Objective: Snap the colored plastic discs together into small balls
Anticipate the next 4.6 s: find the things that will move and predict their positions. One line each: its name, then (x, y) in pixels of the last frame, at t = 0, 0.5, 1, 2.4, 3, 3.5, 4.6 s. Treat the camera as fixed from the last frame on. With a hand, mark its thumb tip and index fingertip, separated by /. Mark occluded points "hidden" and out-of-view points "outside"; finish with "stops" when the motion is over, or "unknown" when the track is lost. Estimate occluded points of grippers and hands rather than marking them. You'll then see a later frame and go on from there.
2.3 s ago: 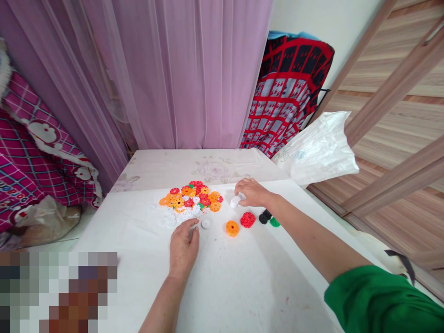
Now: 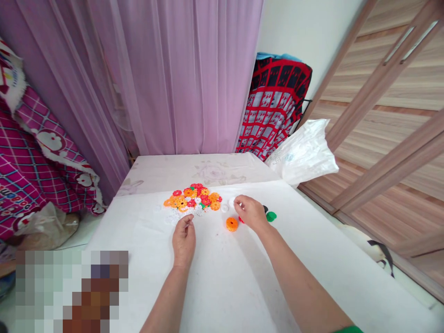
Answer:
pile of mixed plastic discs: (192, 201) (192, 201) (192, 201) (192, 201) (192, 201) (190, 201) (186, 218)
left hand: (190, 223)/(191, 218) (192, 224)/(193, 218) (194, 224)/(194, 219) (192, 224)/(193, 220) (185, 218)/(185, 215) (181, 194)/(177, 189) (174, 210)/(169, 204)
right hand: (237, 205)/(233, 205) (246, 221)/(253, 217) (242, 220)/(247, 207) (231, 227)/(232, 215) (232, 227)/(233, 217) (201, 189)/(206, 184) (199, 197)/(203, 195)

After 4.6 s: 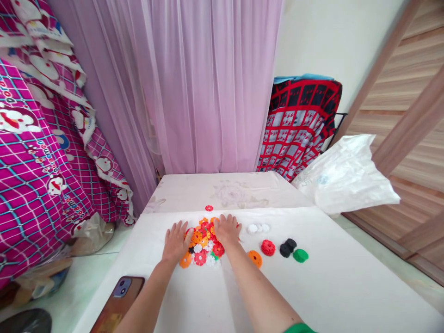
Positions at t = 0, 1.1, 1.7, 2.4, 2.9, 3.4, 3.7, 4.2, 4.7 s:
pile of mixed plastic discs: (203, 240) (202, 255) (204, 247) (206, 244) (213, 243) stops
red plastic disc: hidden hidden (222, 266) (222, 266) (223, 265) (227, 264) (228, 263) (236, 275) (273, 240)
left hand: (192, 231)/(188, 224) (202, 226)/(204, 221) (207, 267)/(197, 246) (204, 266)/(196, 246) (210, 265)/(203, 244) (209, 273)/(206, 254) (209, 282)/(205, 262) (208, 278)/(203, 258) (206, 273)/(203, 255)
right hand: (217, 220)/(221, 217) (203, 228)/(201, 224) (213, 230)/(214, 224) (218, 244)/(219, 234) (229, 271)/(222, 258) (226, 272)/(228, 264) (228, 271)/(229, 262) (236, 286)/(238, 269) (273, 243)/(278, 234)

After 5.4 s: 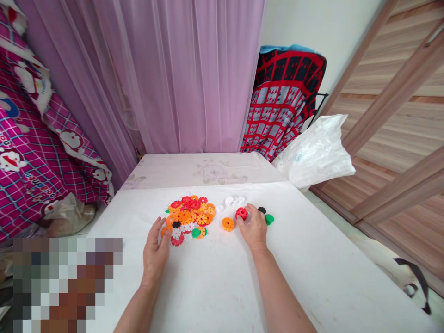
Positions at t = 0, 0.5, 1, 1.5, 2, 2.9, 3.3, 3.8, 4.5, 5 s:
red plastic disc: (177, 240) (177, 240) (177, 240) (177, 240) (178, 238) (214, 219) (245, 212) (241, 213) stops
right hand: (241, 215)/(246, 205) (241, 215)/(245, 206) (218, 225)/(212, 222) (185, 241)/(187, 233) (185, 239)/(182, 237) (212, 223)/(213, 219) (244, 212)/(245, 210) (242, 214)/(242, 212) (202, 233)/(202, 230) (200, 233)/(200, 228)

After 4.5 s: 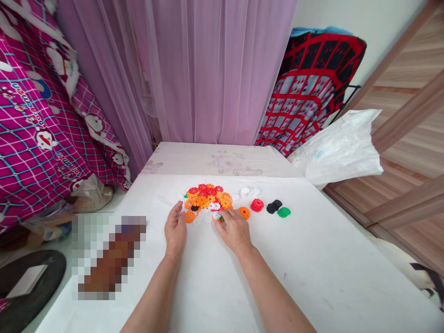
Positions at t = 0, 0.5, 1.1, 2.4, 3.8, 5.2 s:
orange plastic disc: hidden hidden (230, 207) (229, 206) (236, 192) (246, 210)
right hand: (219, 218)/(218, 215) (217, 218)/(216, 214) (237, 198)/(239, 194) (227, 208)/(232, 206) (235, 198)/(237, 186) (244, 213)/(242, 206)

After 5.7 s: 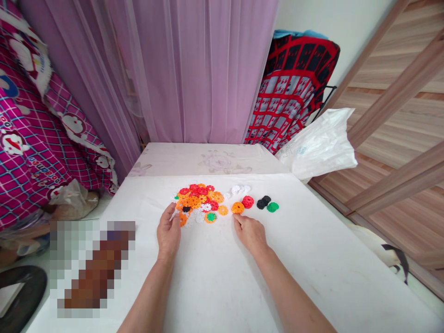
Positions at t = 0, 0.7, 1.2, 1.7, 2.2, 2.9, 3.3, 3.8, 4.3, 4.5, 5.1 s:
orange plastic disc: (210, 218) (210, 218) (210, 218) hidden hidden (210, 218) (224, 217) stops
small green plastic disc: (212, 216) (212, 216) (212, 216) (210, 218) (209, 219) (199, 224) stops
left hand: (176, 214)/(174, 205) (176, 215)/(174, 205) (177, 214)/(174, 205) (176, 215)/(175, 205) (177, 215)/(175, 205) (177, 214)/(175, 205) (176, 214)/(175, 205) (177, 214)/(175, 205) (173, 214)/(171, 205) (163, 213)/(162, 206) (165, 213)/(163, 205)
right hand: (238, 220)/(234, 219) (229, 221)/(226, 217) (227, 220)/(226, 217) (210, 222)/(211, 218) (210, 223)/(210, 218) (208, 223)/(210, 215) (222, 223)/(225, 217) (226, 219)/(229, 215) (226, 219)/(229, 213) (210, 223)/(208, 220) (178, 225)/(183, 217)

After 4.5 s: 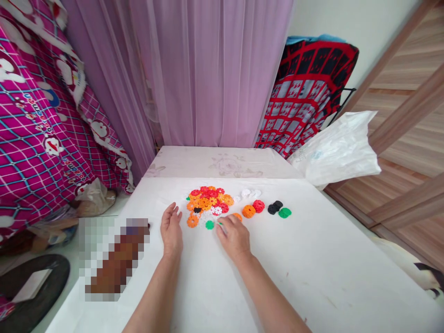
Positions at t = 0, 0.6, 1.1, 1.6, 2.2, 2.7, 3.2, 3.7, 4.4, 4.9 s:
orange plastic disc: (192, 221) (190, 220) (188, 219) (214, 218) (237, 217) stops
left hand: (175, 212)/(175, 205) (178, 212)/(176, 204) (180, 213)/(176, 204) (179, 212)/(176, 204) (180, 212)/(177, 204) (180, 212)/(177, 204) (168, 216)/(173, 206) (168, 213)/(175, 204) stops
right hand: (220, 225)/(218, 221) (189, 225)/(194, 217) (188, 225)/(191, 216) (215, 223)/(218, 215) (239, 223)/(243, 218) (239, 223)/(241, 220) (240, 225)/(237, 223) (233, 204)/(230, 199) (228, 207)/(226, 198) (229, 204)/(227, 194)

